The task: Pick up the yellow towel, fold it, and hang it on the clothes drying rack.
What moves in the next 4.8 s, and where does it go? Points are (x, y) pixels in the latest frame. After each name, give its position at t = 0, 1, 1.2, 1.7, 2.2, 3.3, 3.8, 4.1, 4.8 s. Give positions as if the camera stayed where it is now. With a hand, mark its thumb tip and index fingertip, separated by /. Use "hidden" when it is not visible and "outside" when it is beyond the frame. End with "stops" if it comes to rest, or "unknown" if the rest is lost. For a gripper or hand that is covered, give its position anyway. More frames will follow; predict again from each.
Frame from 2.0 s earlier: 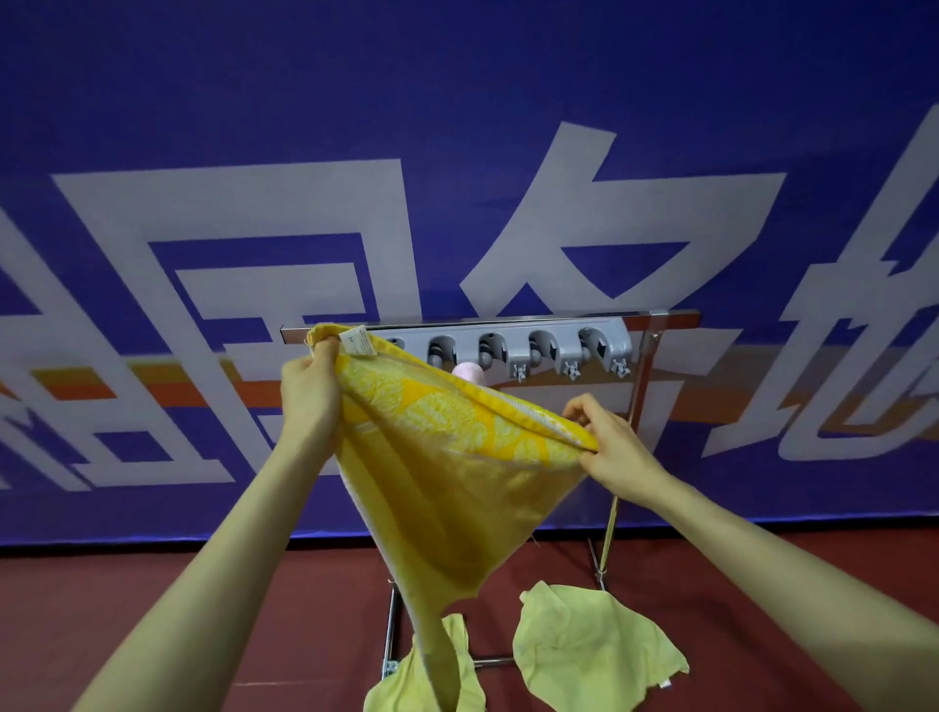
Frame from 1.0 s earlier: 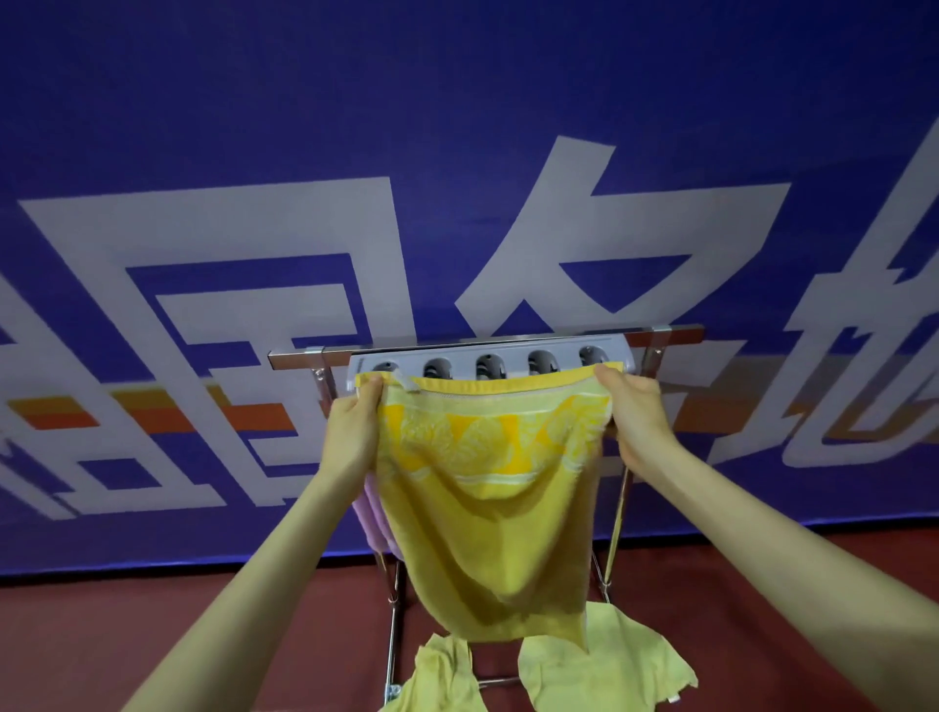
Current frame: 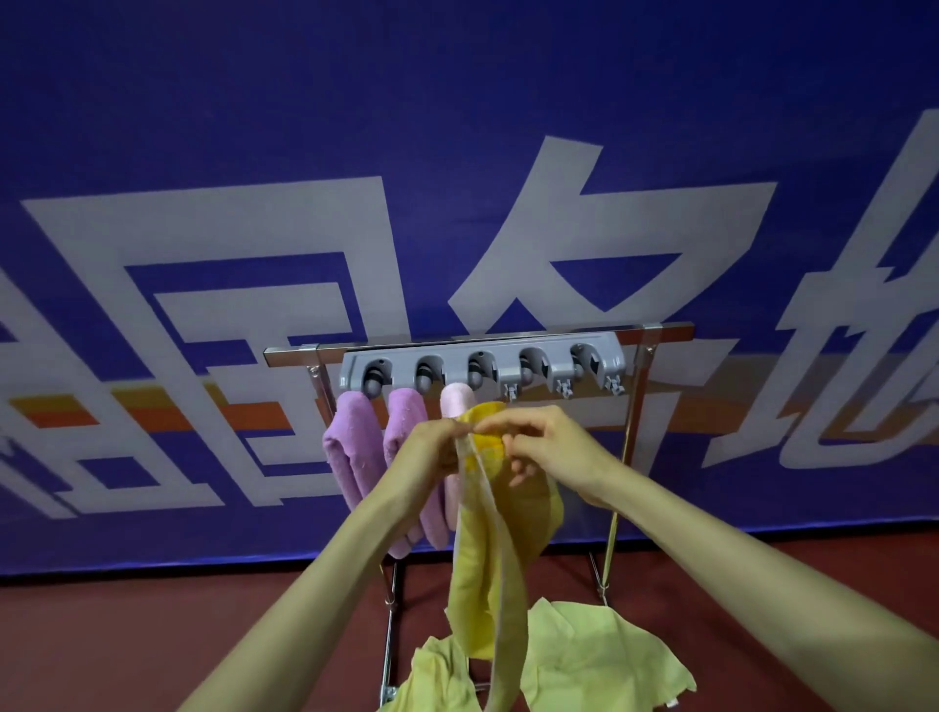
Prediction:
bright yellow towel with patterned band: (496, 536) (429, 558) (437, 568) (489, 539) (480, 534) (460, 526) (496, 521) (486, 513) (485, 451)
left hand: (473, 424)/(499, 427) (397, 434)/(418, 432) (407, 464)/(394, 468) (407, 461)/(387, 465) (428, 427)/(409, 427) (456, 405)/(447, 397) (461, 381)/(450, 379) (468, 407)/(450, 376) (501, 481)/(498, 475)
right hand: (507, 443)/(472, 428) (493, 485)/(504, 492) (501, 465)/(521, 480) (511, 443)/(523, 422) (524, 428)/(546, 422) (505, 453)/(502, 448) (472, 386)/(489, 387) (477, 369)/(499, 356) (475, 285)/(503, 267)

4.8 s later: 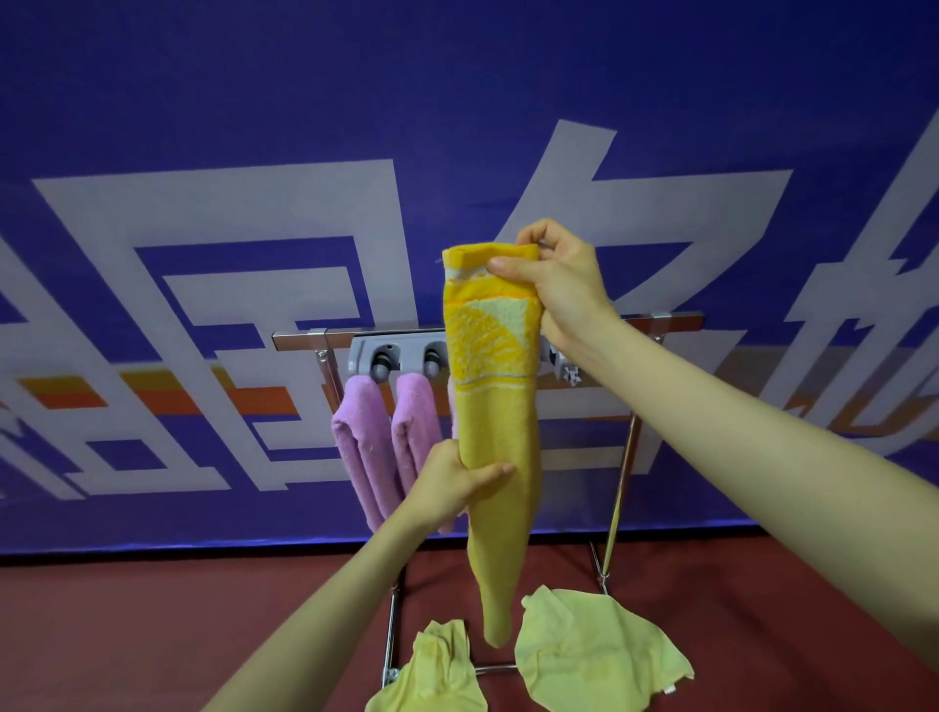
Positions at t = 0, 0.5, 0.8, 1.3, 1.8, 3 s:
bright yellow towel with patterned band: (496, 433) (494, 412) (475, 422) (464, 478) (502, 433) (552, 386)
left hand: (509, 464)/(506, 458) (467, 515)/(461, 522) (446, 437)/(452, 438) (502, 378)/(500, 374) (485, 466)/(481, 448) (403, 511)/(404, 487)
right hand: (489, 266)/(518, 248) (572, 208)/(607, 198) (584, 255)/(608, 238) (497, 377)/(467, 394) (522, 371)/(514, 374) (613, 310)/(612, 314)

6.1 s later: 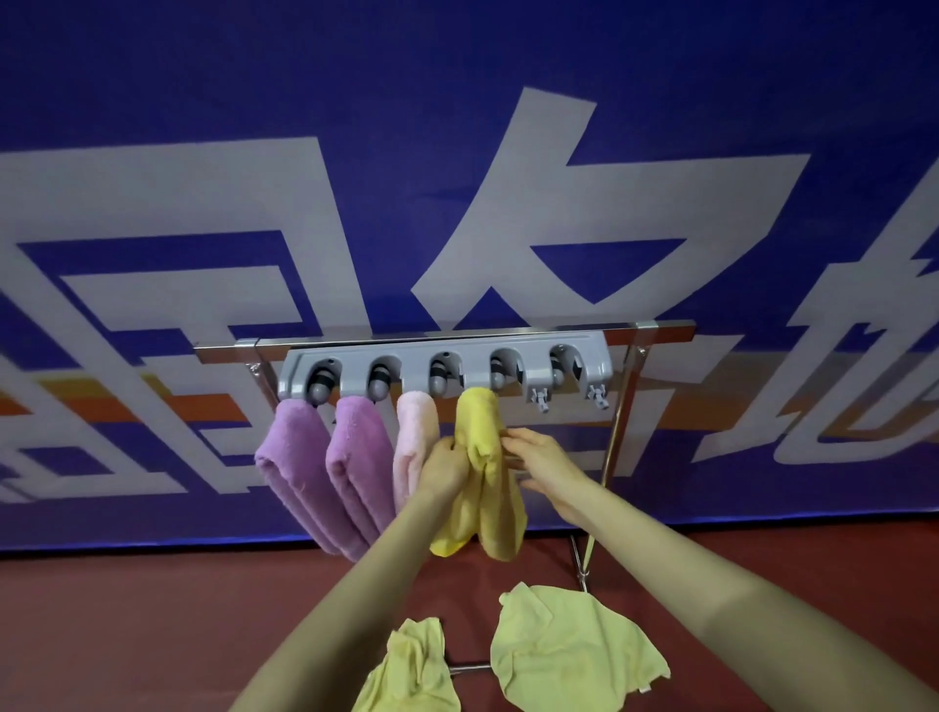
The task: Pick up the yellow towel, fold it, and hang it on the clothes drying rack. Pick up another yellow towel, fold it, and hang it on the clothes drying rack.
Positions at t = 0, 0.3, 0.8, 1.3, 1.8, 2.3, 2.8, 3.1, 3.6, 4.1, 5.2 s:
bright yellow towel with patterned band: (481, 473) (494, 396) stops
pale yellow towel: (411, 671) (411, 671) (411, 671) (411, 671) (411, 671) (400, 705) (417, 698) (428, 700) (437, 690) (448, 649) (381, 696)
left hand: (470, 449)/(476, 447) (439, 467)/(460, 462) (397, 501)/(424, 495) (359, 654)/(371, 647) (403, 705)/(402, 692) (426, 705)/(422, 711) (451, 677)/(450, 672) (424, 668)/(425, 666) (403, 676)/(413, 655) (395, 608)/(400, 590) (395, 514)/(375, 489)
right hand: (502, 443)/(490, 443) (520, 467)/(506, 474) (523, 507)/(506, 507) (442, 625)/(434, 624) (476, 665)/(469, 662) (478, 683)/(475, 679) (454, 688)/(443, 680) (464, 692)/(469, 690) (479, 664)/(484, 666) (486, 604)/(494, 612) (416, 515)/(390, 517)

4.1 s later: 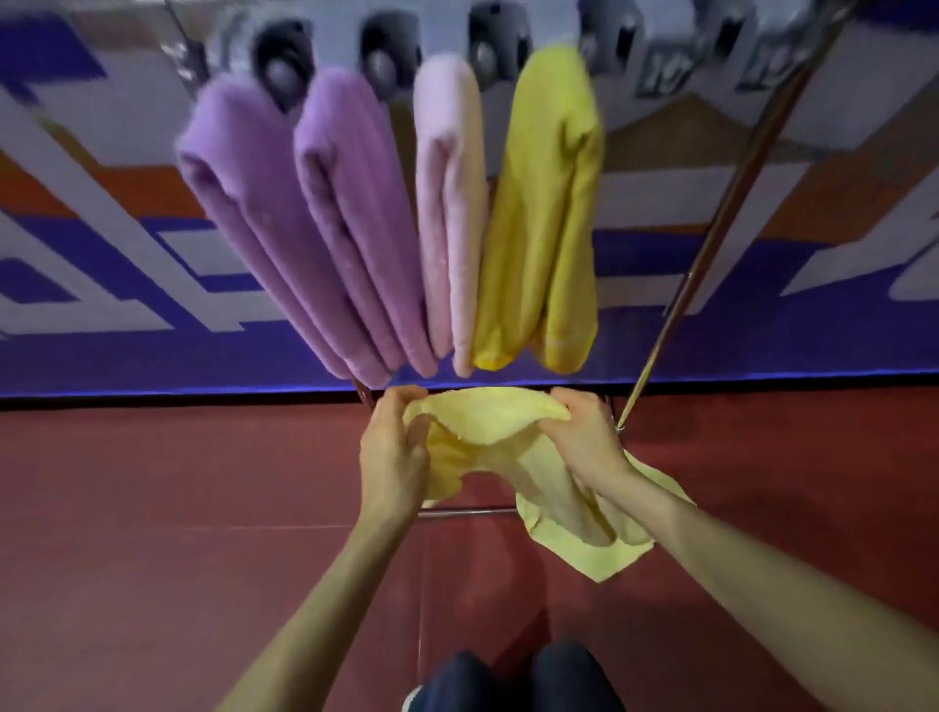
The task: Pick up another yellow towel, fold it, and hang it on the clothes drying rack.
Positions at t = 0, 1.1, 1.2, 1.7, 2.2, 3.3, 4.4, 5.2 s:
left hand: (421, 420)/(426, 399) (427, 77)/(374, 55) (419, 180)/(354, 203) (328, 175)/(358, 209) outside (276, 366)/(268, 396) (363, 117)/(446, 130) (336, 56)/(355, 119)
right hand: (538, 422)/(551, 429) (479, 84)/(413, 111) (493, 45)/(429, 101) (597, 117)/outside (520, 125)/(482, 94) outside (449, 87)/(408, 117) (437, 205)/(535, 204)

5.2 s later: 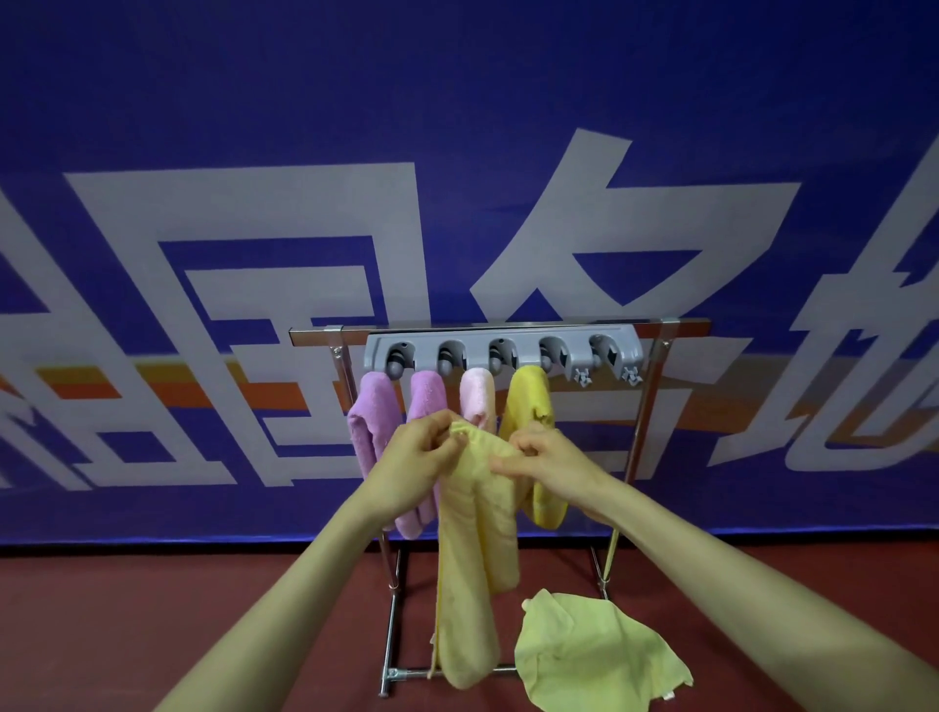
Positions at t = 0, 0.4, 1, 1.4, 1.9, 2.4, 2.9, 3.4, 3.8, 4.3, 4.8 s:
pale yellow towel: (475, 543) (455, 513) (509, 521) (498, 516) (487, 526) (530, 518) (491, 492) (516, 442) (546, 432) (540, 460) (583, 472)
left hand: (462, 430)/(468, 450) (415, 406)/(422, 425) (441, 406)/(440, 420) (466, 396)/(471, 407) (488, 399)/(484, 419) (506, 414)/(509, 411) (513, 373)/(513, 361) (517, 524)/(518, 508) (528, 488)/(528, 490) (603, 399)/(591, 395) (626, 436)/(629, 441)
right hand: (487, 466)/(523, 473) (523, 456)/(559, 477) (560, 459)/(510, 468) (565, 456)/(528, 460) (505, 410)/(512, 410) (514, 401)/(533, 401) (531, 405)/(513, 398) (552, 289)/(544, 280) (637, 274)/(638, 264) (604, 402)/(594, 369) (650, 421)/(618, 438)

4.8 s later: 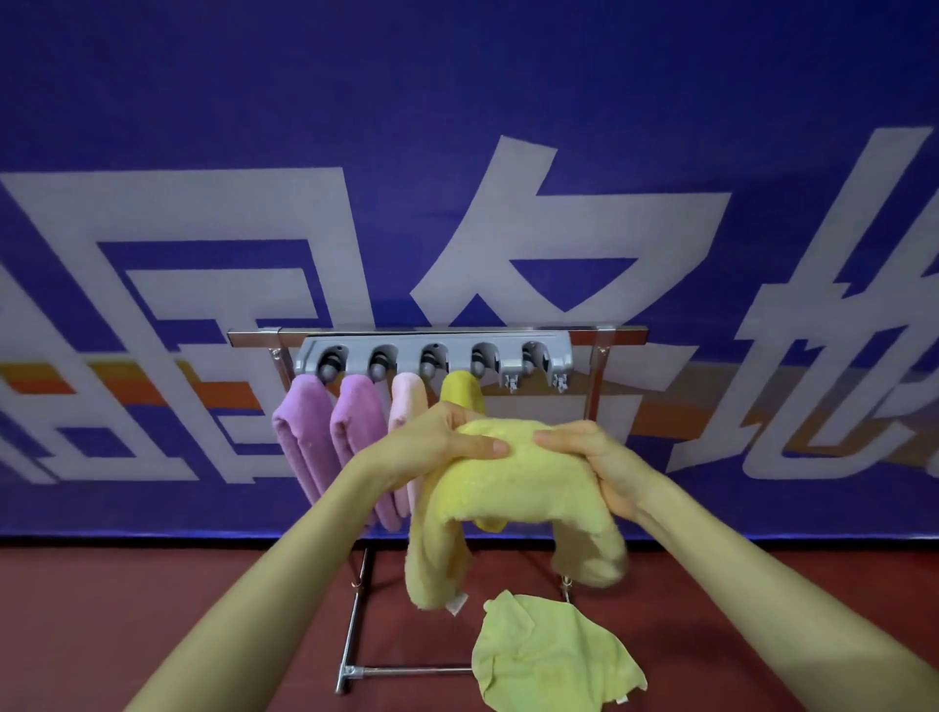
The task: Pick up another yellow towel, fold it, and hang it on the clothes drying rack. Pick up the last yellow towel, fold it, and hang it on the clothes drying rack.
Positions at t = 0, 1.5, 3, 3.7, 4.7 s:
pale yellow towel: (516, 477) (527, 474) (527, 453) (527, 453) hidden
left hand: (509, 447)/(513, 452) (499, 398)/(499, 405) (445, 502)/(464, 500) (452, 625)/(455, 625) (451, 662)/(453, 658)
right hand: (530, 432)/(513, 448) (534, 401)/(515, 394) (521, 497)/(510, 500) (500, 632)/(499, 627) (477, 656)/(472, 652)

